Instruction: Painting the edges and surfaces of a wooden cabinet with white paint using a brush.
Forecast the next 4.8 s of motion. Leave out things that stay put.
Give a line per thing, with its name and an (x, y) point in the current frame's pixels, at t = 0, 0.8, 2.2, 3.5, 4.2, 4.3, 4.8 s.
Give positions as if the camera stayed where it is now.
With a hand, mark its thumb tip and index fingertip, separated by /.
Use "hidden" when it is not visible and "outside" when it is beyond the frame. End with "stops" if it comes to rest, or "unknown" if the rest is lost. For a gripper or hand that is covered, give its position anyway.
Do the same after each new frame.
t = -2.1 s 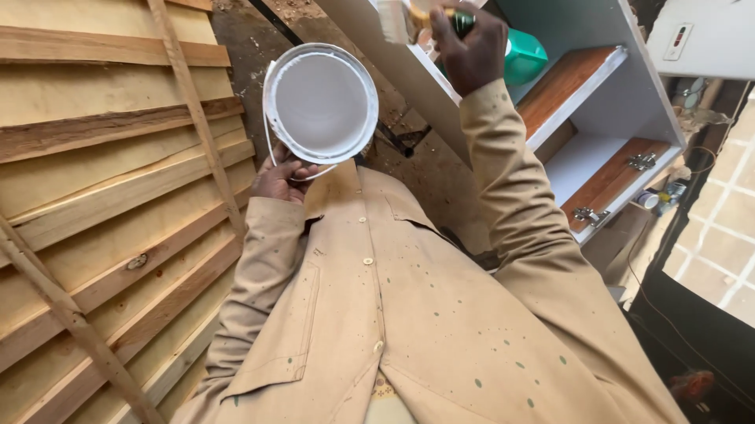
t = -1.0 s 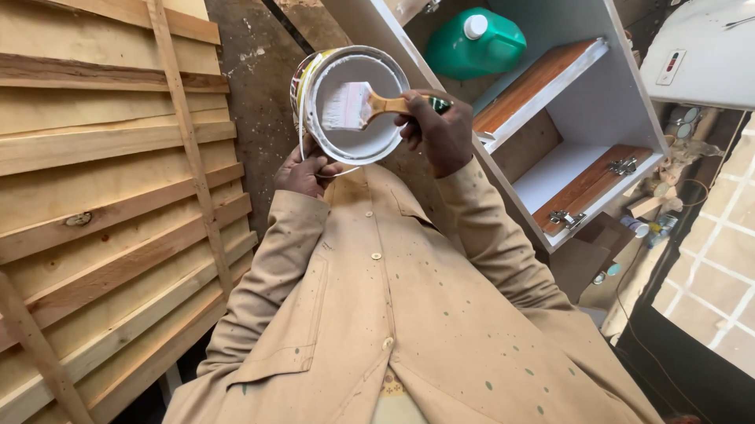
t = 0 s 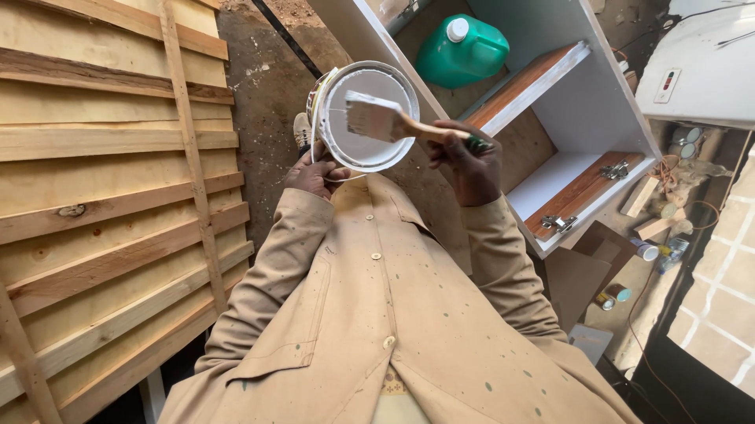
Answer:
open paint can: (366, 117) (310, 88) (278, 90) (293, 98) (307, 105) (311, 106) (317, 115)
wooden-handled paintbrush: (406, 125) (438, 48) (414, 38) (460, 108) (465, 115) (449, 94) (477, 104)
left hand: (337, 162)/(327, 139) (289, 146)/(279, 122) (264, 152)/(252, 131) (277, 159)/(267, 133) (286, 166)/(280, 138) (289, 168)/(283, 139) (294, 174)/(288, 144)
right hand: (446, 131)/(438, 122) (463, 34)/(461, 41) (415, 23)/(428, 37) (458, 96)/(476, 108) (466, 105)/(476, 121) (443, 87)/(458, 102) (486, 91)/(486, 101)

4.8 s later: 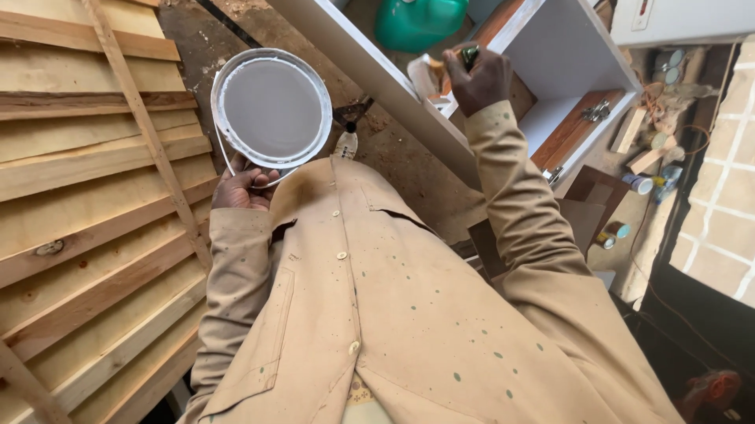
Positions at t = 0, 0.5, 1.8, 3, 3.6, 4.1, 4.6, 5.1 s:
open paint can: (274, 108) (292, 114) (288, 105) (331, 147) (303, 125) (333, 122) (354, 137) (357, 137)
wooden-handled paintbrush: (439, 67) (416, 44) (440, 98) (422, 68) (442, 99) (458, 108) (481, 127) (494, 131)
left hand: (262, 175)/(250, 145) (280, 182)/(268, 152) (265, 168)/(260, 137) (319, 206)/(304, 181) (292, 189)/(279, 164) (313, 183)/(304, 156) (332, 196)/(324, 170) (333, 195)/(323, 169)
right hand: (446, 52)/(448, 63) (428, 43)/(428, 40) (450, 99)/(452, 94) (422, 60)/(433, 66) (447, 97)/(451, 97) (469, 109)/(471, 108) (477, 123)/(490, 134) (499, 124)/(499, 126)

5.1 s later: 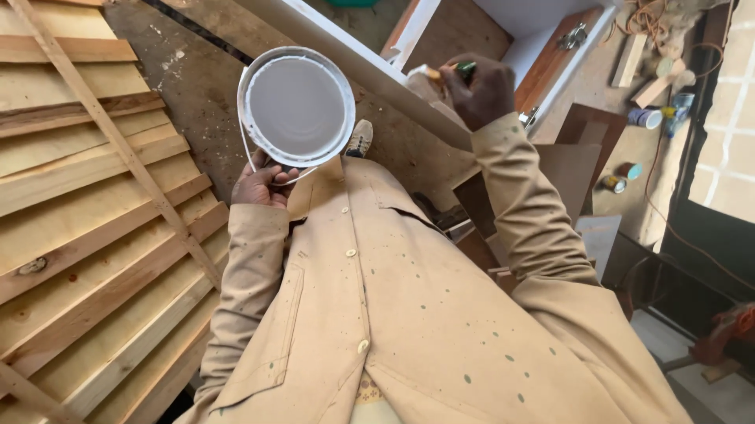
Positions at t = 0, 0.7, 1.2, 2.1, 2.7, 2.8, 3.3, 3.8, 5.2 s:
open paint can: (297, 107) (327, 102) (322, 103) (375, 129) (368, 153) (350, 159) (291, 189) (305, 174) (315, 172)
wooden-handled paintbrush: (435, 75) (324, 103) (342, 97) (446, 157) (495, 117) (469, 107) (462, 108) (450, 97) (496, 129)
left hand: (282, 173)/(269, 148) (291, 154)/(285, 129) (279, 143)/(277, 118) (336, 168)/(332, 147) (352, 212)/(342, 183) (338, 217)/(325, 190) (303, 247)/(280, 218) (312, 234)/(293, 211) (322, 232)/(303, 207)
right hand: (439, 67)/(441, 70) (320, 95)/(327, 94) (381, 100)/(371, 104) (486, 165)/(472, 154) (524, 123)/(516, 115) (492, 111)/(488, 104) (476, 113)/(474, 106) (462, 99)/(462, 94) (486, 126)/(505, 129)

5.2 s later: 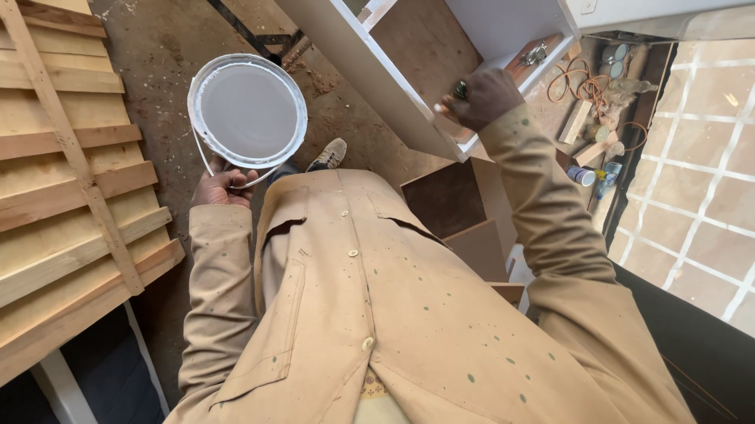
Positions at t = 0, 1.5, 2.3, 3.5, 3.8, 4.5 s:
open paint can: (248, 111) (259, 105) (280, 104) (293, 102) (299, 101) (322, 113)
wooden-handled paintbrush: (448, 104) (460, 124) (455, 119) (456, 117) (484, 146) (489, 140)
left hand: (240, 179)/(225, 149) (246, 175)/(233, 145) (262, 173)/(252, 143) (270, 168)/(261, 137) (275, 168)/(268, 136) (295, 174)/(292, 140)
right hand: (439, 99)/(457, 106) (457, 111)/(469, 120) (455, 110)/(461, 111) (466, 123)/(471, 115) (489, 148)/(492, 142) (500, 138)/(501, 135)

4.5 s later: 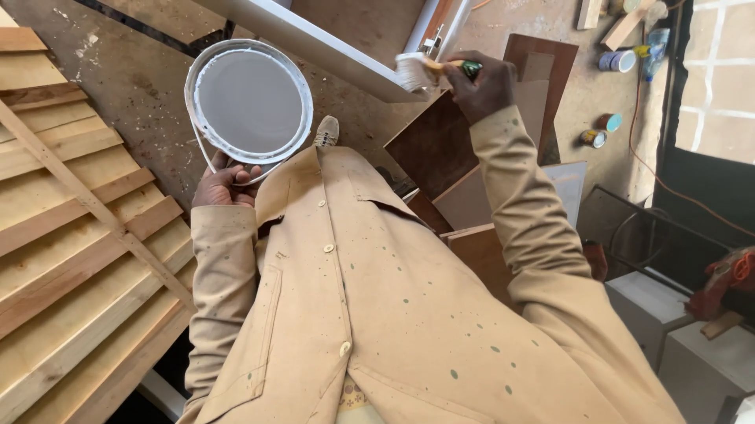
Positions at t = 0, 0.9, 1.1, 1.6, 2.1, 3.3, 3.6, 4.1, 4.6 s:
open paint can: (250, 101) (255, 100) (252, 104) (250, 101) (260, 92) stops
wooden-handled paintbrush: (433, 67) (409, 61) (429, 73) (452, 83) (451, 100) (427, 117) (448, 124) (493, 78) (489, 64)
left hand: (245, 173)/(233, 139) (247, 173)/(236, 142) (246, 175)/(235, 143) (242, 171)/(229, 138) (248, 156)/(235, 133) (248, 152)/(234, 130) (250, 151)/(236, 128) (250, 161)/(239, 131) (247, 161)/(235, 133)
right hand: (444, 61)/(446, 57) (415, 61)/(419, 57) (437, 70)/(440, 64) (458, 82)/(464, 75) (450, 126)/(451, 115) (426, 141)/(429, 130) (457, 125)/(454, 129) (516, 74)/(505, 80) (512, 65)/(497, 77)

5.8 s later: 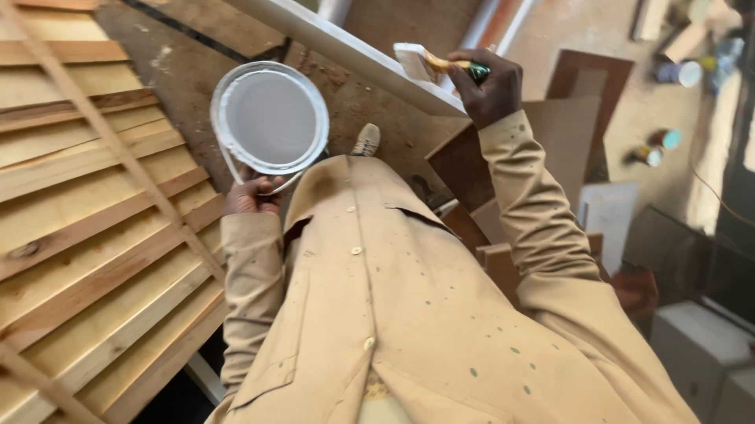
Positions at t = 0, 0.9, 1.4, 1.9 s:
open paint can: (271, 118) (267, 130) (168, 144) (62, 123)
wooden-handled paintbrush: (438, 64) (230, 150) (84, 156) outside
left hand: (272, 184)/(258, 161) (263, 185)/(246, 168) (178, 197)/(167, 186) (88, 185)/(71, 173)
right hand: (452, 68)/(454, 62) (227, 144)/(231, 135) (82, 142)/(88, 137) outside

